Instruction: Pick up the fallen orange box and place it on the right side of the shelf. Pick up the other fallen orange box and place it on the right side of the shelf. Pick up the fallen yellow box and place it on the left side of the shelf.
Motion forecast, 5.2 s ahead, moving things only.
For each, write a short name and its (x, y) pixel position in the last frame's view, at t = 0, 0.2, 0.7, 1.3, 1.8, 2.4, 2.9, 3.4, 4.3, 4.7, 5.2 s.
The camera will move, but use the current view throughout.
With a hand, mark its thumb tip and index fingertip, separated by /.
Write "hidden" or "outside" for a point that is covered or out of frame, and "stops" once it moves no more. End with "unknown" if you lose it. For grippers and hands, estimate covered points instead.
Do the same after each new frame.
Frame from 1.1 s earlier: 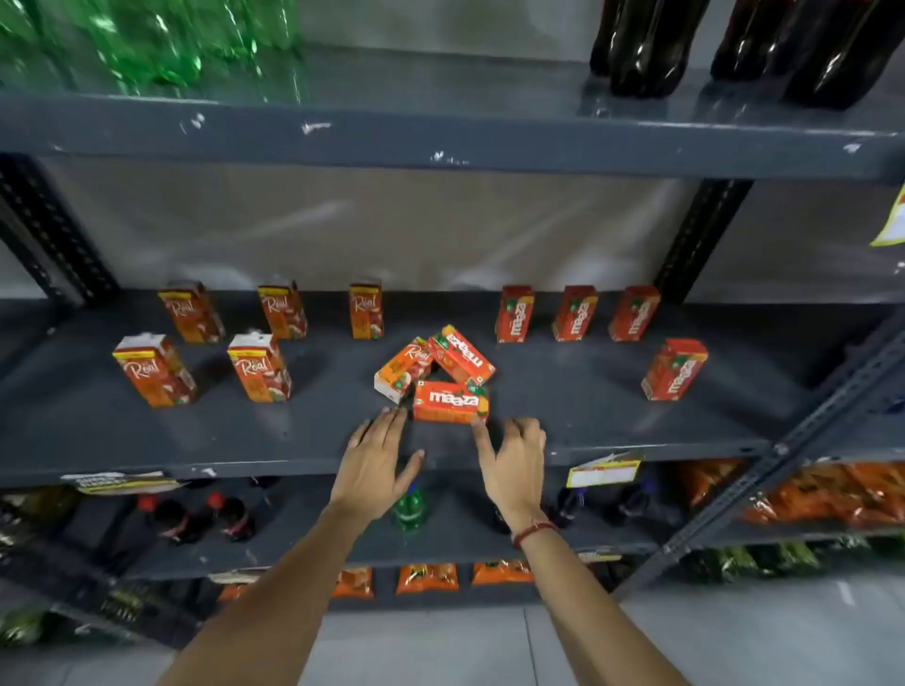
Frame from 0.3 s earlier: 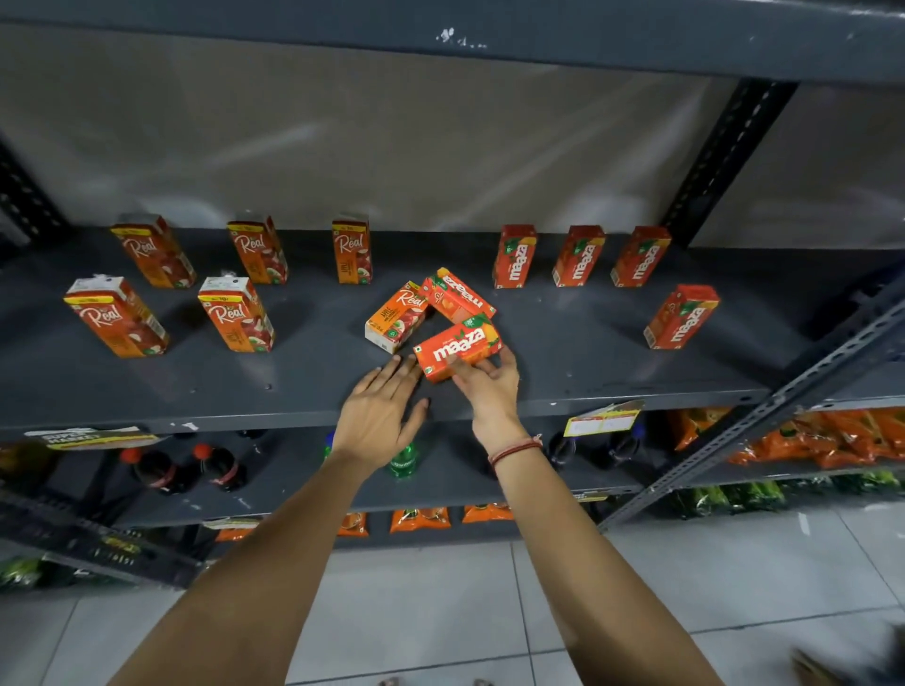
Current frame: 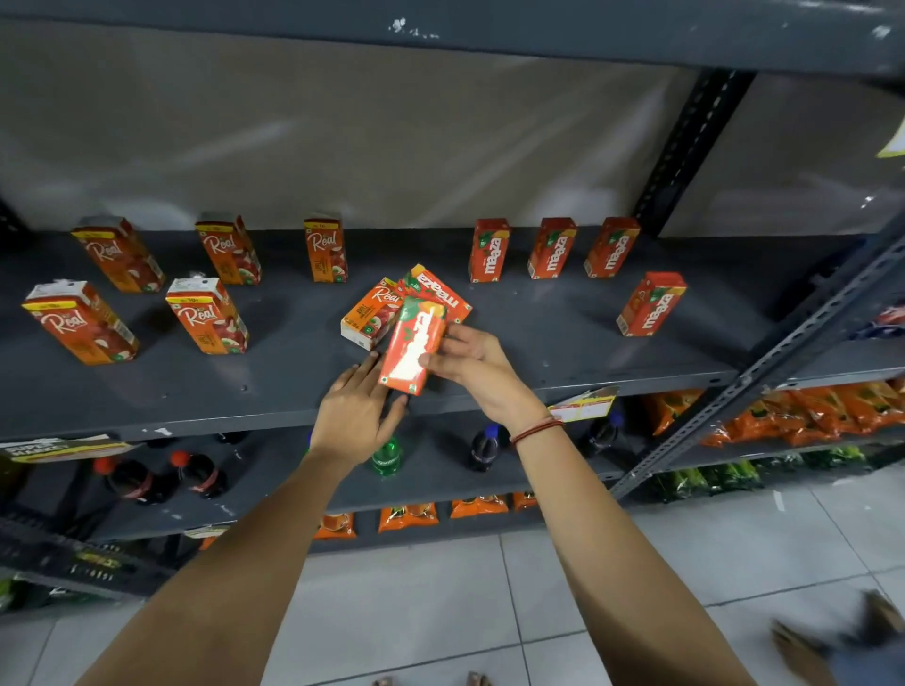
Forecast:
orange Maaza juice box: (413, 345) (410, 346) (484, 315) (575, 302) stops
orange Maaza juice box: (438, 293) (438, 293) (438, 293) (438, 293) (438, 293) (432, 306) (429, 313) (471, 308) (504, 305) stops
yellow-orange Real juice box: (372, 313) (372, 313) (372, 313) (372, 313) (372, 313) (372, 313) (372, 313) (372, 313) (372, 313) (374, 308) (350, 311)
left hand: (401, 396)/(385, 383) (401, 387)/(379, 387) (432, 388)/(400, 356) (443, 387)/(406, 357) (439, 390)/(405, 349) (438, 390)/(406, 346) (440, 392)/(405, 355) (440, 389)/(407, 347) (415, 395)/(399, 369) (308, 387)/(286, 362) (304, 387)/(287, 366)
right hand: (419, 361)/(419, 332) (417, 363)/(417, 336) (489, 329)/(493, 304) (576, 319)/(581, 292) (468, 310)/(481, 288) (434, 338)/(442, 323) (421, 356)/(433, 331) (455, 352)/(474, 322) (463, 334)/(473, 331) (345, 306)/(387, 316) (325, 333)/(360, 333)

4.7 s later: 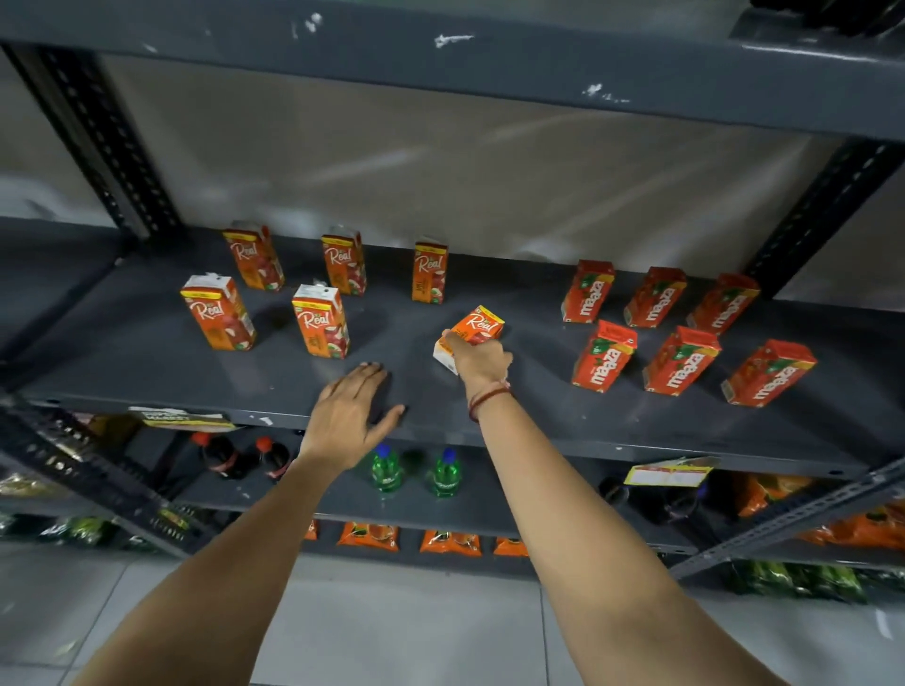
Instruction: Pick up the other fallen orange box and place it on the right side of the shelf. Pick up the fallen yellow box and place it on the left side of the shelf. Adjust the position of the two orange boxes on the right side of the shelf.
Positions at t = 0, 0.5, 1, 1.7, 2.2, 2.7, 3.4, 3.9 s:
yellow-orange Real juice box: (470, 337) (447, 337) (428, 339) (425, 330) stops
left hand: (400, 405)/(381, 376) (395, 404)/(380, 380) (400, 392)/(381, 376) (394, 405)/(379, 381) (394, 404)/(379, 381) (398, 397)/(381, 380) (626, 397)/(571, 372) (619, 390)/(579, 389)
right hand: (444, 332)/(479, 346) (422, 354)/(451, 358) (406, 369)/(443, 349) (405, 360)/(434, 328) (412, 366)/(429, 339) (415, 368)/(433, 337) (644, 387)/(686, 382) (648, 384)/(678, 379)

